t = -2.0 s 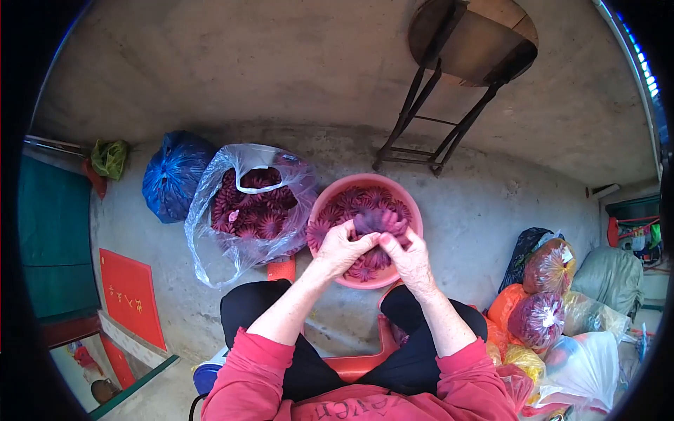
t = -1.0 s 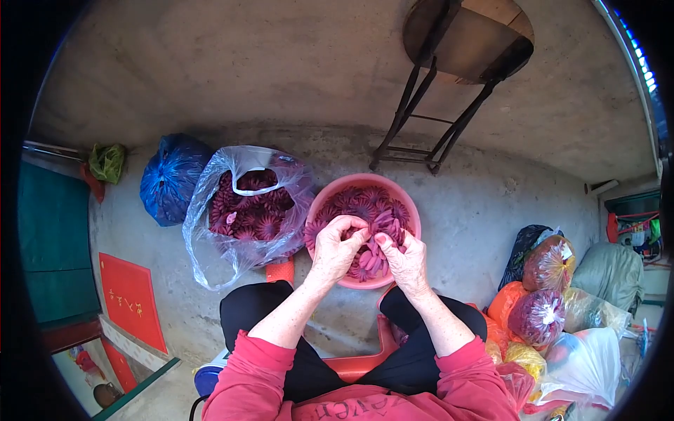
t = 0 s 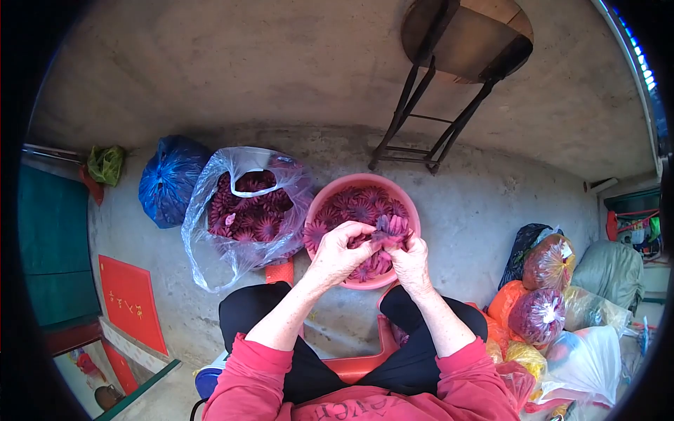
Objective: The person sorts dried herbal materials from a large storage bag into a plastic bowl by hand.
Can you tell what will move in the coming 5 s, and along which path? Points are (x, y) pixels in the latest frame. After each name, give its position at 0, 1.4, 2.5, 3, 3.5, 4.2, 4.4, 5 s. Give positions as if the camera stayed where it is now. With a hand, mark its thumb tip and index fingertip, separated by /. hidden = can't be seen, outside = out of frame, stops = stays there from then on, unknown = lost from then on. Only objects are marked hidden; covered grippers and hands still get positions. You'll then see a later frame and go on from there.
bunch of magenta dried flowers: (388, 232) (380, 233) (389, 231) (391, 241) (389, 229) (369, 222) (347, 231) (380, 223)
left hand: (372, 244)/(371, 237) (348, 226)/(347, 222) (375, 242)/(374, 234) (332, 219)/(331, 214) (373, 241)/(372, 230) (343, 223)/(340, 215) (343, 208)/(346, 199) (362, 216)/(360, 198)
right hand: (384, 237)/(385, 232) (392, 236)/(392, 239) (383, 235)/(388, 245) (395, 235)/(395, 242) (387, 234)/(387, 240) (382, 243)/(395, 243) (381, 236)/(384, 232) (381, 234)/(380, 232)

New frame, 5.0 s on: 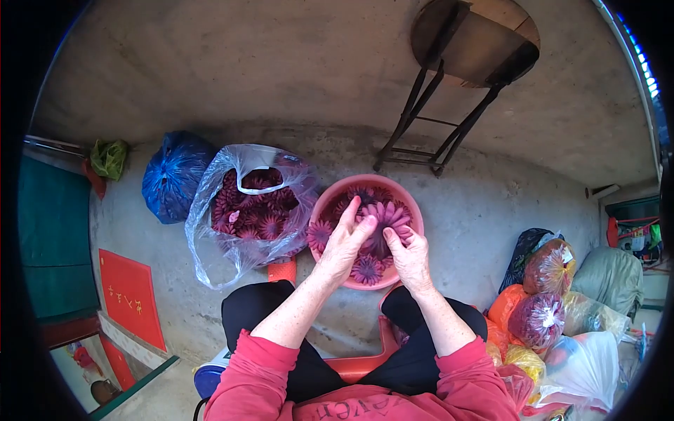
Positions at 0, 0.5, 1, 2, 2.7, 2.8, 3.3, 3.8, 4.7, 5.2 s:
left hand: (365, 217)/(363, 199) (374, 230)/(375, 217) (362, 223)/(366, 223) (345, 208)/(349, 203) (330, 209)/(332, 205) (340, 216)/(343, 210) (358, 228)/(361, 221) (360, 224)/(359, 226) (364, 232)/(364, 229) (364, 236)/(364, 231)
right hand: (382, 236)/(382, 234) (385, 230)/(383, 230) (385, 233)/(385, 240) (397, 228)/(394, 224) (394, 235)/(389, 239) (398, 233)/(391, 234) (392, 231)/(387, 234) (402, 228)/(399, 235) (389, 230)/(387, 238) (393, 226)/(390, 232)

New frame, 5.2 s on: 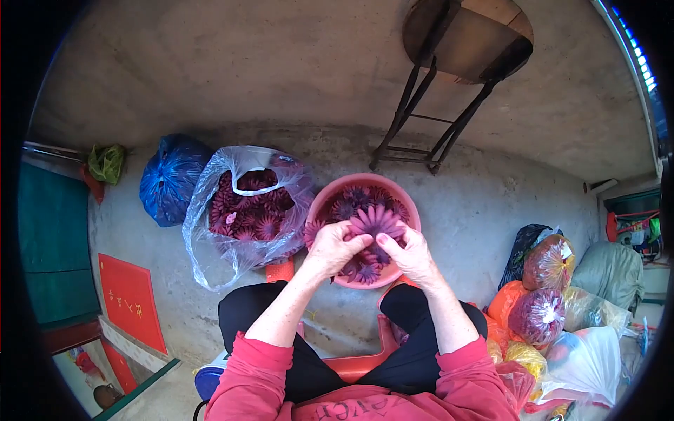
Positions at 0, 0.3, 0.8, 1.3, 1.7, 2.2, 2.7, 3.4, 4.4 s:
bunch of magenta dried flowers: (375, 226) (381, 230) (378, 240) (366, 223) (377, 226) (380, 232) (360, 235) hidden hidden
left hand: (362, 237)/(362, 232) (359, 231)/(360, 227) (363, 230)/(365, 230) (351, 227)/(352, 229) (347, 210)/(352, 207) (355, 216)/(357, 212) (349, 206)/(352, 193) (403, 231)/(400, 216) (478, 270)/(478, 250)
right hand: (391, 226)/(388, 232) (384, 232)/(384, 237) (387, 231)/(388, 244) (384, 234)/(391, 232) (391, 229)/(394, 223) (382, 234)/(385, 226) (370, 240)/(361, 237) (408, 247)/(411, 239) (341, 228)/(340, 219)

